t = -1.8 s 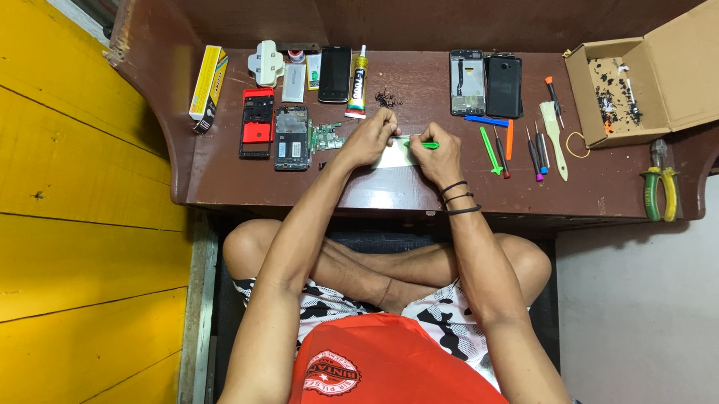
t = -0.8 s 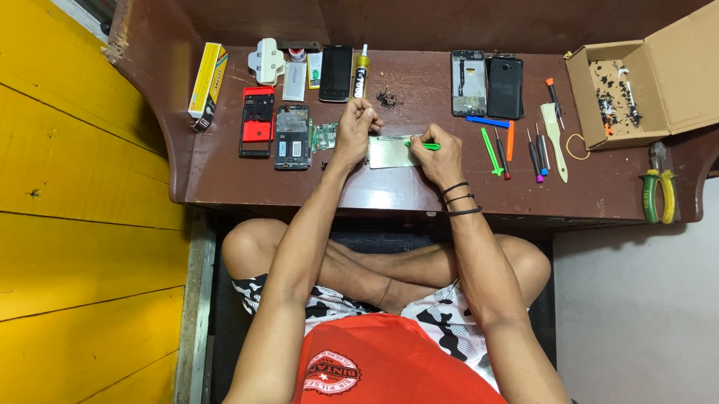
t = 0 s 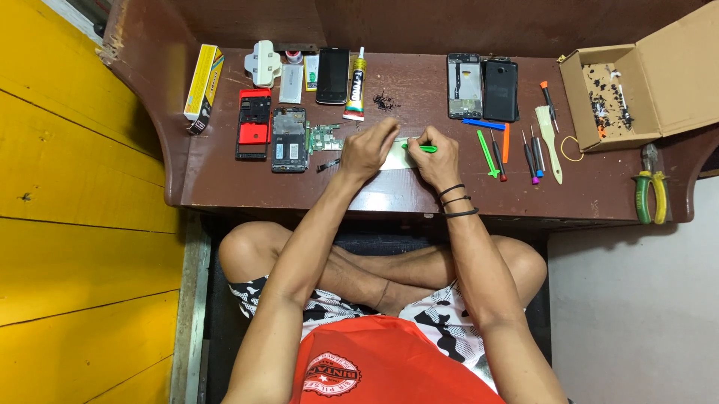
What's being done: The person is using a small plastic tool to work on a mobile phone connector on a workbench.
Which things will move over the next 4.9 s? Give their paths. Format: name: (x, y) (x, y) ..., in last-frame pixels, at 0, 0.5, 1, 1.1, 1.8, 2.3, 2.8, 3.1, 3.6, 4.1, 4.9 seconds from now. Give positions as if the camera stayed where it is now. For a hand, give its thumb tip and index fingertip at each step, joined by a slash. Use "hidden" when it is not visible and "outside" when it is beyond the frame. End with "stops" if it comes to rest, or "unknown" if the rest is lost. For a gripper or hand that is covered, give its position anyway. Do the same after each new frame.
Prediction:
left hand: (397, 132)/(396, 123) (385, 133)/(384, 138) (382, 130)/(388, 136) (381, 129)/(388, 136) (393, 128)/(394, 129) (383, 110)/(386, 107) (392, 108)/(380, 113) (381, 117)/(375, 122) (384, 135)/(384, 135) (387, 128)/(388, 129) (377, 133)/(376, 140)

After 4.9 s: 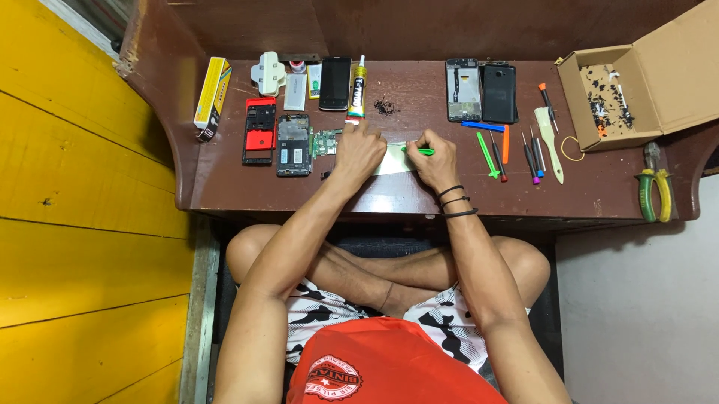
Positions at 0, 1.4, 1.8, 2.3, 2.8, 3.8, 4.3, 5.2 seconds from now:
left hand: (377, 138)/(376, 145) (374, 133)/(379, 138) (364, 131)/(369, 135) (356, 128)/(360, 131) (370, 145)/(372, 154) (380, 144)/(381, 146) (383, 141)/(384, 144) (374, 131)/(380, 134)
right hand: (408, 145)/(417, 151) (409, 145)/(416, 151) (409, 145)/(416, 151) (409, 145)/(417, 151) (408, 146)/(416, 152) (408, 146)/(416, 150) (414, 135)/(419, 145) (396, 150)/(402, 150)

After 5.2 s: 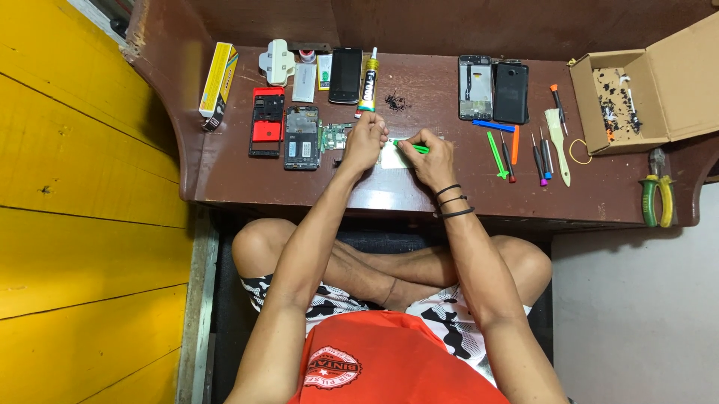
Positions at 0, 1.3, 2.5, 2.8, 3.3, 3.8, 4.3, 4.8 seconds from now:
left hand: (380, 124)/(386, 128) (388, 134)/(386, 136) (386, 100)/(388, 103) (389, 101)/(388, 101) (387, 97)/(386, 80) (384, 149)/(386, 141) (386, 151)/(386, 146) (392, 163)/(392, 157)
right hand: (402, 145)/(408, 145) (402, 146)/(407, 146) (401, 146)/(408, 147) (400, 145)/(412, 151) (400, 145)/(412, 151) (407, 140)/(413, 144) (414, 136)/(421, 141) (417, 133)/(423, 139)

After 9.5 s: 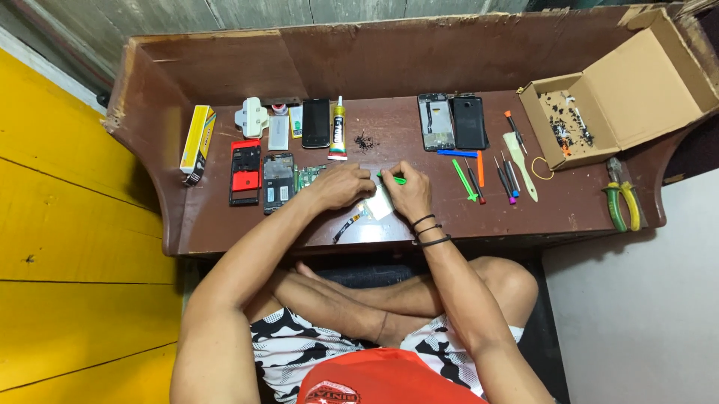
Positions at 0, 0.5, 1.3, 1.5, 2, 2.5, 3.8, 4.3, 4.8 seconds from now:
green plastic pry tool: (393, 178) (392, 176) (394, 177) (393, 176) (393, 177) (393, 175) (390, 196) stops
right hand: (384, 174)/(392, 178) (384, 172)/(390, 174) (384, 171)/(390, 174) (384, 171)/(391, 174) (383, 172)/(391, 175) (384, 171)/(391, 173) (383, 194)/(387, 194) stops

